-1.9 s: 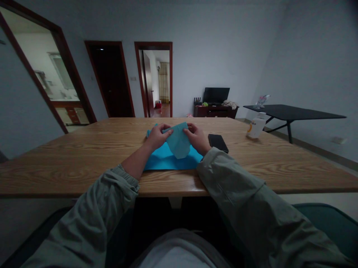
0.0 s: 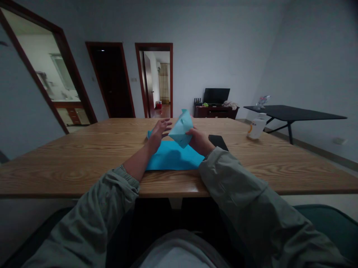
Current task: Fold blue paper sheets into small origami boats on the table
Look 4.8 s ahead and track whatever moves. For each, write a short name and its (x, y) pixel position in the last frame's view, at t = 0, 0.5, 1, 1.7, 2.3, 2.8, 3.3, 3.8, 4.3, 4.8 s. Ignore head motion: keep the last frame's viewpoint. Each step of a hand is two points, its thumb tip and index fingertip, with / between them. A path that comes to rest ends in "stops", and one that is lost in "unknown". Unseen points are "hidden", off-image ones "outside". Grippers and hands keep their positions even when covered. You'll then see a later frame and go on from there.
creased light blue paper sheet: (181, 130) (180, 136) (174, 132) (183, 124) (175, 121) (178, 125) (180, 129) (180, 127) (177, 127) (182, 123)
left hand: (166, 122)/(170, 120) (175, 132)/(176, 129) (173, 126)/(168, 126) (180, 137)/(180, 124) (171, 125)/(175, 126) (179, 131)/(180, 132) (172, 130)/(172, 129) (170, 128)/(164, 120) (163, 124)/(158, 124) (177, 127)/(177, 125)
right hand: (186, 133)/(181, 125) (187, 133)/(181, 125) (183, 127)/(172, 130) unknown

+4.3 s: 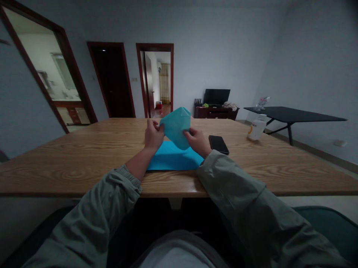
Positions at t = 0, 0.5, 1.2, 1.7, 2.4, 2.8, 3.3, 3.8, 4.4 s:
creased light blue paper sheet: (177, 127) (182, 123) (177, 123) (176, 130) (177, 135) (178, 151) (177, 156) (173, 155) (172, 155)
left hand: (163, 124)/(159, 124) (177, 128)/(178, 126) (178, 129)/(174, 128) (171, 126)/(169, 123) (152, 115)/(150, 118) (156, 137)/(151, 137) (154, 142)/(151, 143) (153, 140)/(150, 140) (152, 141)/(147, 140)
right hand: (184, 132)/(182, 136) (180, 134)/(178, 138) (179, 140)/(173, 137) (181, 135)/(179, 126) (195, 127)/(196, 128) (200, 139)/(203, 142) (198, 149)/(204, 146) (195, 147)/(195, 142) (194, 148)/(193, 146)

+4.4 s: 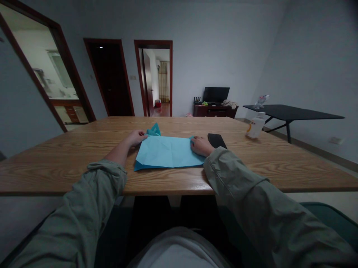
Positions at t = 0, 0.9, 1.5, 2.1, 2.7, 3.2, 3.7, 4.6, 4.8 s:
left hand: (150, 138)/(146, 137) (149, 141)/(145, 140) (147, 139)/(143, 139) (144, 140)/(141, 139) (143, 139)/(141, 139) (143, 140)/(140, 140) (149, 142)/(147, 142) stops

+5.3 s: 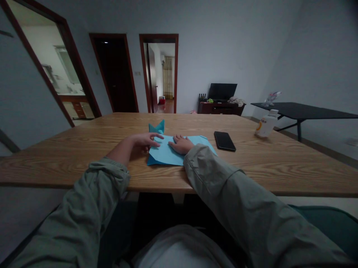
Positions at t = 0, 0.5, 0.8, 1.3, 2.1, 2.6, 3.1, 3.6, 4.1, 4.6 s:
small blue origami boat: (157, 128) (157, 128) (157, 128) (157, 128) (157, 128) (157, 128) (160, 127) (165, 119) (180, 126) (179, 126)
left hand: (160, 146)/(163, 138) (157, 159)/(161, 154) (155, 162)/(160, 158) (162, 158)/(163, 156) (181, 141)/(173, 135) (153, 127)/(142, 119) (156, 130)/(155, 127) (158, 127)/(158, 125) (172, 127)/(172, 118) (178, 127)/(177, 124)
right hand: (168, 142)/(174, 137) (169, 143)/(174, 136) (169, 143)/(174, 136) (188, 140)/(194, 135) (191, 139)/(194, 134) (190, 138)/(195, 134) (187, 140)/(189, 136) (189, 131)/(192, 123) (184, 127)/(183, 126) (182, 127)/(183, 129)

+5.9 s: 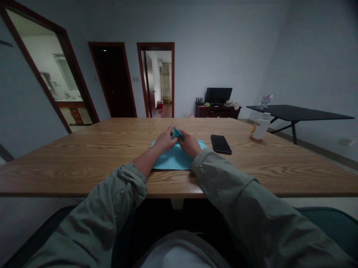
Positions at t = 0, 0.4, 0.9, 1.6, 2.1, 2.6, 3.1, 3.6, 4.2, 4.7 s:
small blue origami boat: (176, 134) (176, 133) (178, 135) (178, 135) (178, 132) (175, 127) (183, 129) (183, 130) (180, 130) (183, 131)
left hand: (177, 138)/(177, 126) (174, 139)/(176, 128) (172, 137)/(175, 126) (174, 135)/(176, 130) (173, 133)/(174, 127) (177, 131)/(179, 131) (179, 138)/(178, 135) (182, 136)/(177, 124) (180, 133)/(176, 132) (180, 136)/(176, 134)
right hand: (180, 138)/(176, 130) (179, 138)/(175, 131) (184, 136)/(181, 128) (180, 137)/(180, 129) (186, 136)/(182, 126) (177, 141)/(175, 129) (179, 137)/(175, 137) (181, 137)/(178, 143) (182, 133)/(185, 128) (181, 134)/(181, 134)

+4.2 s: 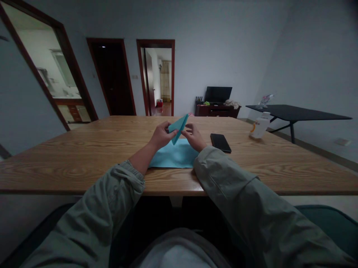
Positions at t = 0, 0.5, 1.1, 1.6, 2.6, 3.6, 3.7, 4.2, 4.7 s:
small blue origami boat: (178, 128) (181, 129) (177, 128) (176, 127) (176, 129) (174, 143) stops
left hand: (179, 132)/(174, 130) (178, 134)/(174, 133) (181, 132)/(182, 124) (178, 133)/(179, 123) (162, 130)/(164, 127) (174, 149)/(173, 143) (171, 148)/(171, 142) (170, 146)/(169, 140) (170, 150)/(167, 144)
right hand: (181, 131)/(184, 126) (180, 132)/(180, 133) (176, 137)/(174, 121) (177, 136)/(175, 122) (188, 133)/(185, 126) (180, 150)/(176, 145) (181, 149)/(177, 145) (183, 147)/(180, 140) (180, 147)/(180, 142)

